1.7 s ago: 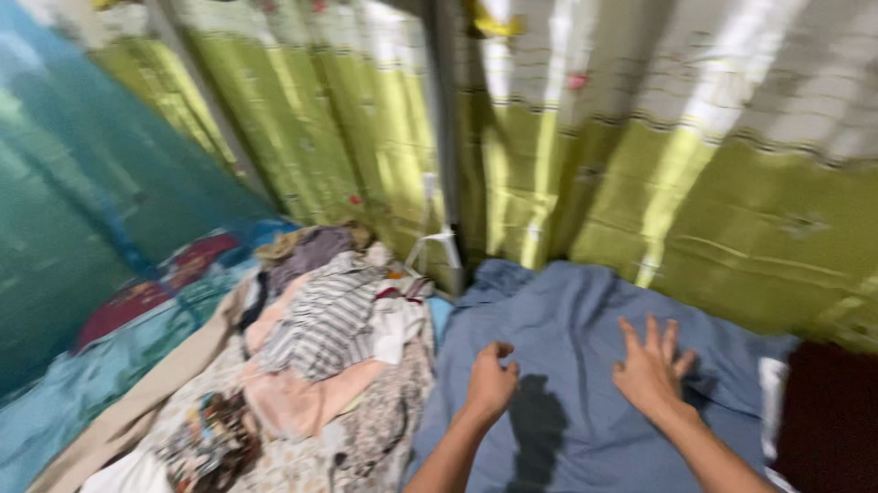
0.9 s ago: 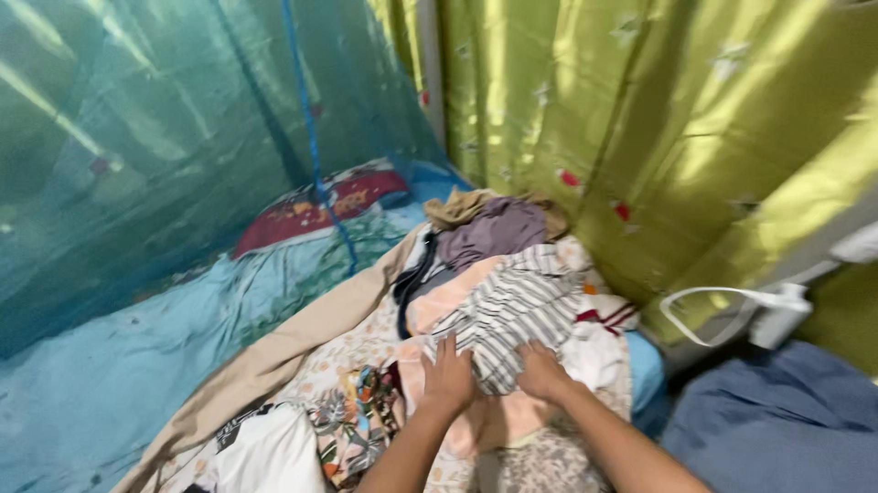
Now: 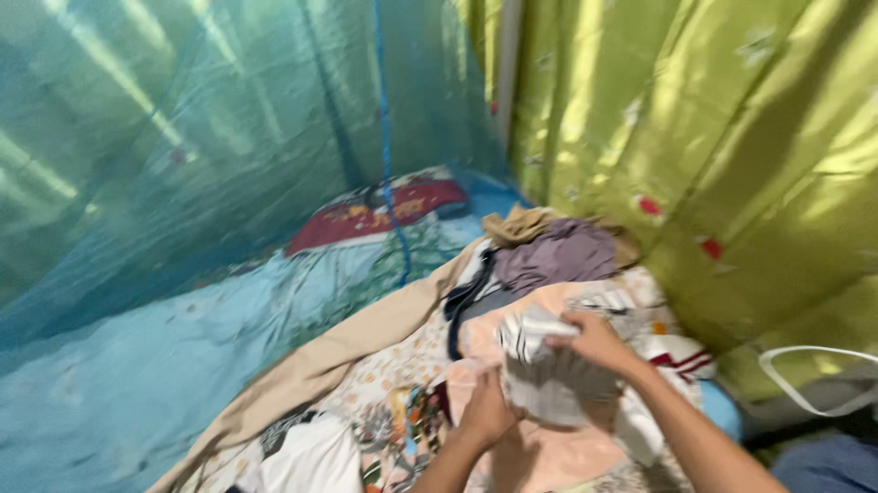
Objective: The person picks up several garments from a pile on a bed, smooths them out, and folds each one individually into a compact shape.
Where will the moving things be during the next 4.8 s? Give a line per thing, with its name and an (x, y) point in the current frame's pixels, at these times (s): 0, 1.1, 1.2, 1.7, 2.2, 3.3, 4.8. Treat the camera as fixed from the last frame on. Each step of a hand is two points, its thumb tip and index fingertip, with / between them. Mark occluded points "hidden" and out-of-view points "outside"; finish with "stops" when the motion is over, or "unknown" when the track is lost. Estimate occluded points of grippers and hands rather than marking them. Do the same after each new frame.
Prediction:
white shirt with black stripes: (560, 367) outside outside hidden hidden hidden hidden

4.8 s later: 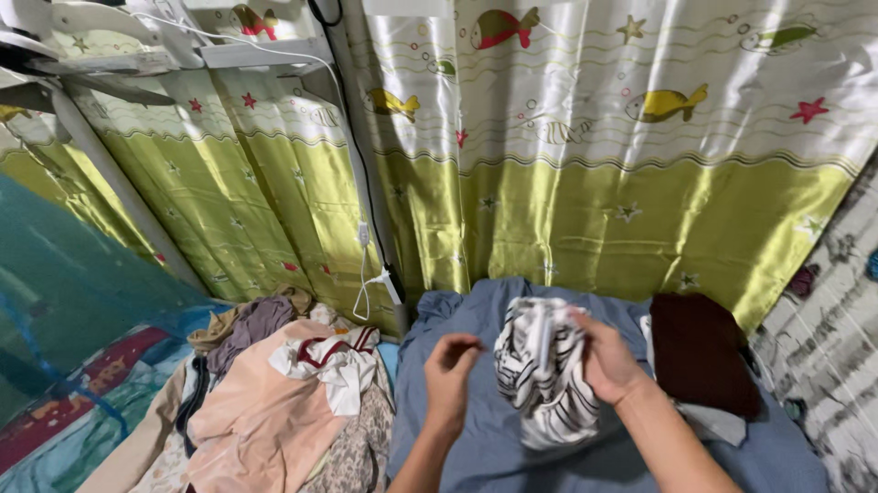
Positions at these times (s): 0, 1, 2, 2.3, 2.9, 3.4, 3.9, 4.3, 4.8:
white shirt with black stripes: (546, 370) (516, 351) (535, 320) (569, 317) (601, 353) (562, 311) (502, 313) (552, 326) (561, 323)
left hand: (475, 350)/(475, 341) (471, 307)/(491, 309) (444, 284)/(443, 295) (478, 286)/(468, 281) (502, 298)/(502, 290) (528, 308)/(533, 298) (444, 210)/(443, 214) (511, 292)/(512, 286) (511, 271)/(527, 272)
right hand: (583, 303)/(550, 310) (557, 322)/(555, 320) (664, 323)/(649, 312) (679, 268)/(640, 260) (623, 342)/(625, 343) (575, 236)/(549, 227) (576, 331)/(585, 343) (578, 265)/(559, 254) (600, 265)/(590, 250)

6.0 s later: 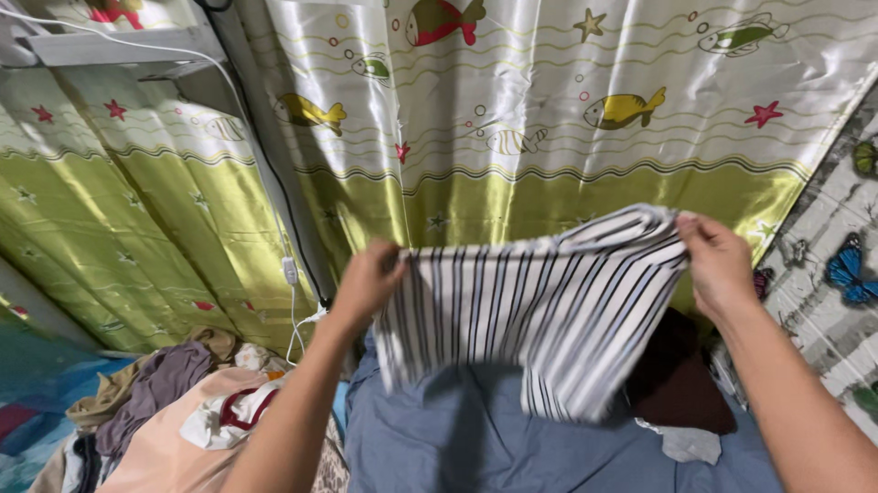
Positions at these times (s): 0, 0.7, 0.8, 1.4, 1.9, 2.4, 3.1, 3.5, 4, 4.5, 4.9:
white shirt with black stripes: (528, 312) (503, 403) (502, 400) (497, 394) (502, 401) (507, 403) (501, 311) (483, 380) (517, 378) (537, 382) (541, 375)
left hand: (405, 264)/(401, 250) (397, 466)/(397, 454) (398, 458)/(396, 448) (429, 386)/(428, 372) (501, 365)/(498, 349) (506, 376)/(494, 363) (395, 338)/(398, 327) (390, 391)/(377, 373) (489, 347)/(490, 322) (507, 378)/(472, 364) (530, 367)/(525, 359)
right hand: (675, 222)/(666, 219) (612, 416)/(611, 423) (610, 413)/(612, 420) (536, 339)/(537, 319) (540, 352)/(537, 345) (525, 343)/(533, 315) (592, 300)/(588, 281) (563, 394)/(565, 401) (526, 324)/(514, 340) (566, 362)/(596, 333) (542, 374)/(559, 335)

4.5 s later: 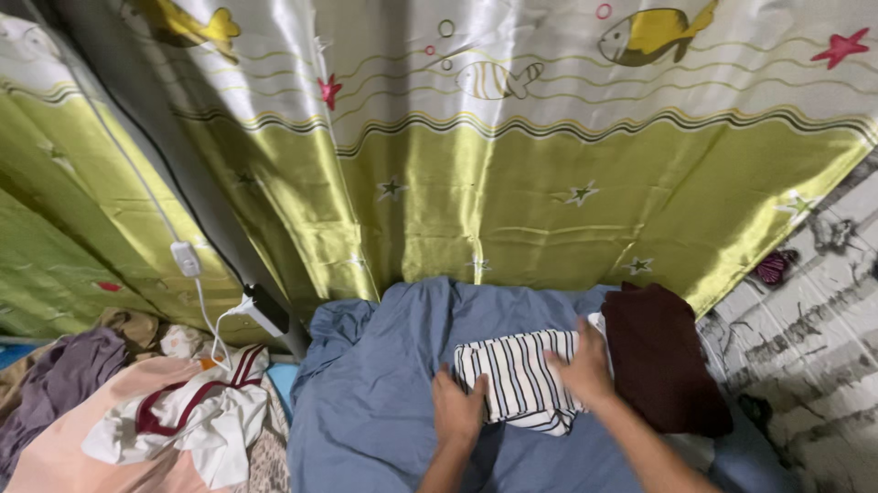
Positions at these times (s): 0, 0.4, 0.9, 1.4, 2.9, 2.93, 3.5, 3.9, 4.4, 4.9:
white shirt with black stripes: (519, 377) (542, 373) (785, 316) (722, 337) hidden hidden hidden hidden hidden hidden
white T-shirt with maroon trim: (189, 422) (189, 422) (189, 422) (189, 422) (173, 440) (177, 438) (222, 423) (199, 431) outside (148, 489)
left hand: (485, 377)/(444, 360) (512, 367)/(506, 355) (673, 265)/(680, 262) (651, 344)/(630, 308) outside outside outside/(122, 491) outside (25, 434)/(50, 417) (117, 434)/(116, 382)
right hand: (551, 350)/(584, 317) (525, 370)/(543, 322) (733, 276)/(721, 269) (659, 334)/(670, 299) (204, 466)/(199, 443) (206, 464)/(203, 443) (219, 453)/(225, 455) (182, 460)/(193, 454) (19, 395)/outside (219, 329)/(218, 331)

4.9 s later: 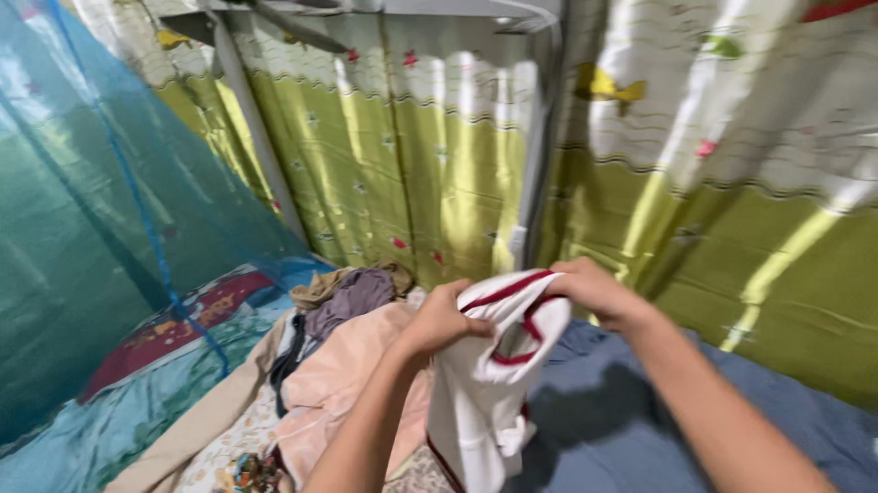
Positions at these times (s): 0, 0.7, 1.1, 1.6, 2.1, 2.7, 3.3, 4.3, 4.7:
white T-shirt with maroon trim: (487, 370) (737, 424) (867, 453) (874, 445) (782, 426) (796, 456) (817, 467) (820, 440) (803, 346)
left hand: (492, 325)/(489, 294) (675, 327)/(715, 343) (624, 317)/(714, 357) (768, 440)/(774, 440) (745, 332)/(809, 359) (659, 390)/(660, 394) (699, 396)/(725, 409) (711, 293)/(751, 293) (761, 372)/(728, 328)
right hand: (542, 290)/(533, 293) (808, 428)/(792, 348) outside/(855, 361) outside (855, 440)/(818, 390) outside outside (829, 369)/(802, 361) outside

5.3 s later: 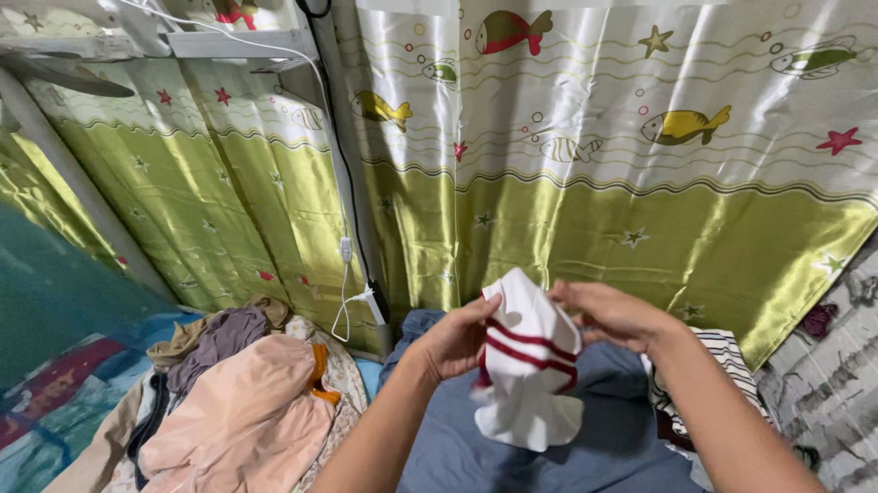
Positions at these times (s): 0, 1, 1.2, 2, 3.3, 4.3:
white T-shirt with maroon trim: (527, 356) (603, 327) (592, 332) (557, 422) (567, 412) (552, 382)
left hand: (497, 295)/(521, 304) (462, 294)/(437, 295) (455, 269)/(438, 275) (488, 338)/(496, 317) (502, 336)/(489, 335) (550, 332)/(550, 262)
right hand: (559, 288)/(551, 302) (726, 204)/(731, 190) (748, 224)/(753, 210) (616, 331)/(622, 323) (668, 358)/(663, 360) (565, 318)/(544, 299)

